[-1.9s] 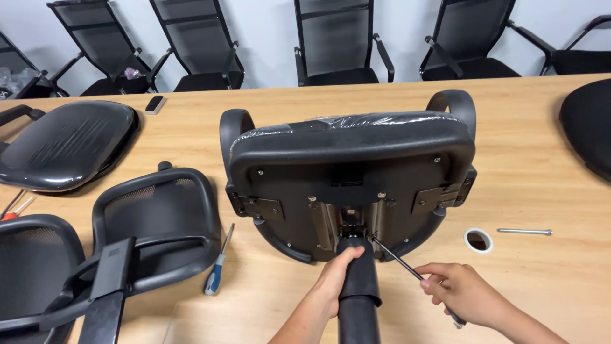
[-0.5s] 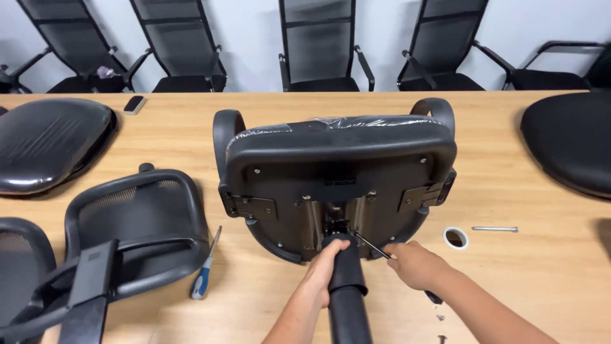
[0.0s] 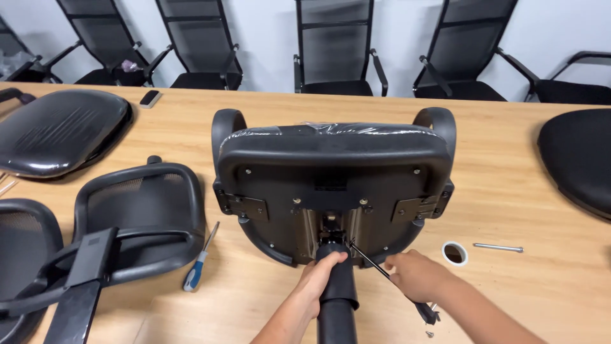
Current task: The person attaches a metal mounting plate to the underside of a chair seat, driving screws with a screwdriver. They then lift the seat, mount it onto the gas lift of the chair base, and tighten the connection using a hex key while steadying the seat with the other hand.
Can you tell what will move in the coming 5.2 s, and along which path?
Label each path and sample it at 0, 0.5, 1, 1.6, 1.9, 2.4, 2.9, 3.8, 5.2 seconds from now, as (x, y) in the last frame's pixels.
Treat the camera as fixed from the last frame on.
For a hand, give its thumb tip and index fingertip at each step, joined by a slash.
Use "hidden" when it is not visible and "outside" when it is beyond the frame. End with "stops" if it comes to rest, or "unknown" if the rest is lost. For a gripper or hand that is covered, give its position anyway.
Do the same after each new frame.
black chair seat with armrests: (332, 176) (332, 176) (332, 176) (332, 176) (332, 176) (332, 176) (332, 176) (338, 177) (337, 189)
black gas lift column: (337, 291) (340, 291) (337, 291) (339, 290) (336, 287) (337, 288) (343, 284) (336, 271) (336, 271)
small black screw: hidden hidden hidden hidden (371, 211) (372, 208) (367, 209) (368, 209) (366, 226)
left hand: (343, 252)/(338, 263) (345, 254)/(340, 262) (342, 256)/(337, 264) (344, 255)/(338, 262) (342, 254)/(338, 261) (344, 254)/(338, 262) (343, 242)/(328, 245) (349, 180)/(335, 128) (371, 151)/(335, 148)
right hand: (393, 273)/(390, 265) (451, 314)/(453, 312) outside (411, 234)/(411, 228) (378, 223)/(377, 216) (375, 213)/(381, 205) (371, 212)/(372, 207) (371, 213)/(371, 210) (367, 232)/(368, 225)

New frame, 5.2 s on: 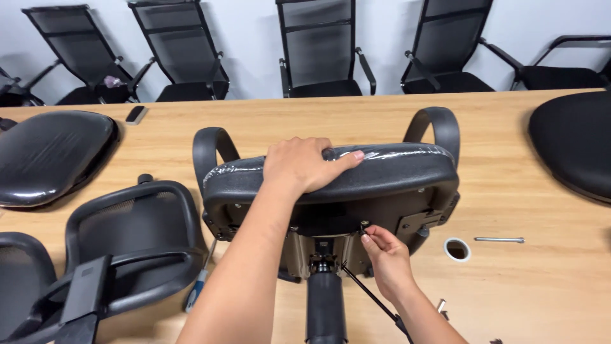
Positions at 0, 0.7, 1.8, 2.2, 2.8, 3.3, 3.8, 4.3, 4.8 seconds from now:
left hand: (363, 157)/(325, 154) (353, 163)/(320, 159) (353, 157)/(319, 154) (352, 158)/(318, 154) (351, 160)/(317, 156) (351, 163)/(318, 160) (352, 166)/(319, 161) (351, 164)/(318, 159) (348, 164)/(315, 158)
right hand: (365, 237)/(365, 229) (365, 230)/(366, 223) (367, 230)/(368, 222) (364, 229)/(364, 220) (364, 228)/(366, 222) (365, 228)/(372, 232) (369, 226)/(357, 234) (372, 226)/(357, 236) (363, 226)/(356, 233)

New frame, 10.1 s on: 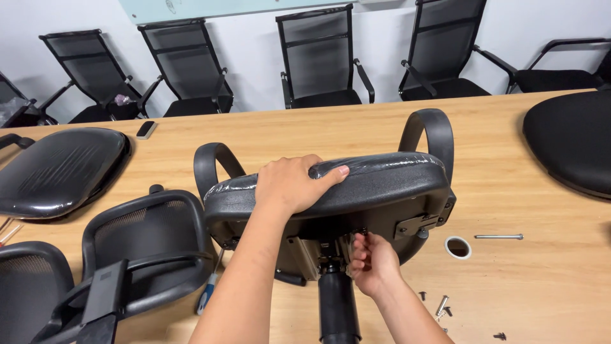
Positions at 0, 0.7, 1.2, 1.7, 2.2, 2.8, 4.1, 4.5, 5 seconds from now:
black chair seat with armrests: (327, 208) (325, 209) (326, 209) (326, 206) (328, 201) (336, 200) (350, 196) stops
metal mounting plate with lever: (327, 253) (327, 253) (327, 253) (327, 253) (331, 248) (336, 248) (348, 238) stops
left hand: (349, 173)/(318, 171) (349, 174)/(318, 169) (348, 174)/(317, 171) (339, 170)/(314, 161) (339, 164)/(312, 156) (342, 144)/(322, 139) (367, 340)/(328, 298) (361, 339)/(317, 289) (372, 324)/(330, 289)
right hand: (370, 232)/(360, 238) (368, 231)/(358, 236) (366, 232)/(360, 237) (364, 228)/(360, 235) (373, 243)/(369, 250) (373, 267)/(377, 273) (370, 260)/(374, 267) (373, 261)/(377, 266) (375, 265)/(384, 270)

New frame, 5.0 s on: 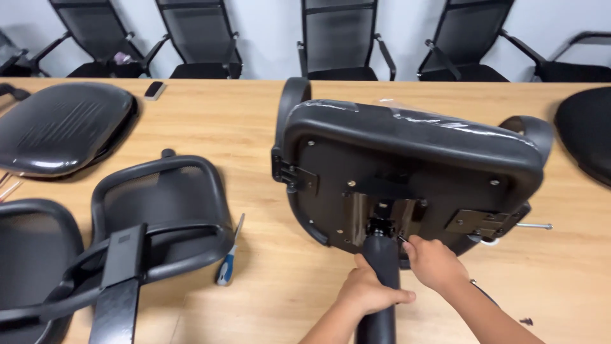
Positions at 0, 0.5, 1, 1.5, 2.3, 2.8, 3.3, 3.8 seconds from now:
black chair seat with armrests: (406, 169) (406, 169) (400, 174) (386, 171) (400, 167) (406, 172) (402, 174) (406, 178)
metal mounting plate with lever: (384, 214) (376, 216) (362, 222) (370, 223) (374, 225) (365, 222) (353, 232) (360, 230)
black gas lift column: (381, 282) (399, 293) stops
left hand: (410, 298)/(361, 263) (369, 180)/(348, 146) (366, 171)/(340, 113) (345, 181)/(317, 121) (359, 167)/(342, 116) (364, 177)/(345, 124) (360, 181)/(348, 128) (353, 176)/(345, 120)
right hand: (406, 243)/(413, 250) (467, 288)/(466, 287) (452, 297)/(445, 292) (461, 282)/(461, 263) (468, 295)/(474, 291) (449, 297)/(446, 298) (437, 310)/(436, 299) (449, 303)/(447, 296)

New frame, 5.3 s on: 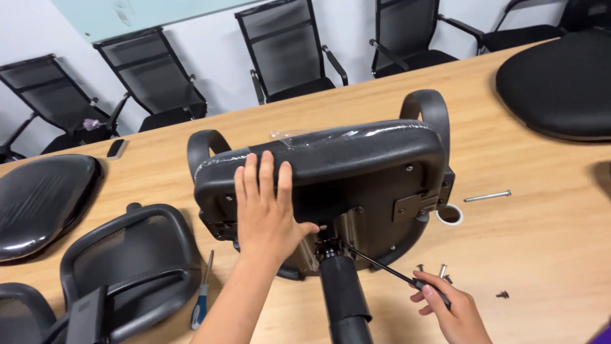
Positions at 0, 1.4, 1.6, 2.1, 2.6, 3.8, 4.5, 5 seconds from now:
black chair seat with armrests: (323, 187) (320, 183) (326, 185) (327, 189) (329, 187) (319, 195) (315, 203) (312, 207)
left hand: (318, 230)/(285, 160) (306, 217)/(274, 154) (286, 204)/(278, 148) (291, 235)/(273, 172) (289, 223)/(269, 178) (309, 232)/(266, 172) (304, 231)/(264, 180) (293, 236)/(267, 183)
right hand: (427, 289)/(417, 277) (419, 271)/(425, 267) (421, 274)/(425, 269) (404, 292)/(402, 287) (417, 288)/(412, 274) (419, 281)/(415, 268) (414, 277)/(413, 268) (402, 281)/(397, 270)

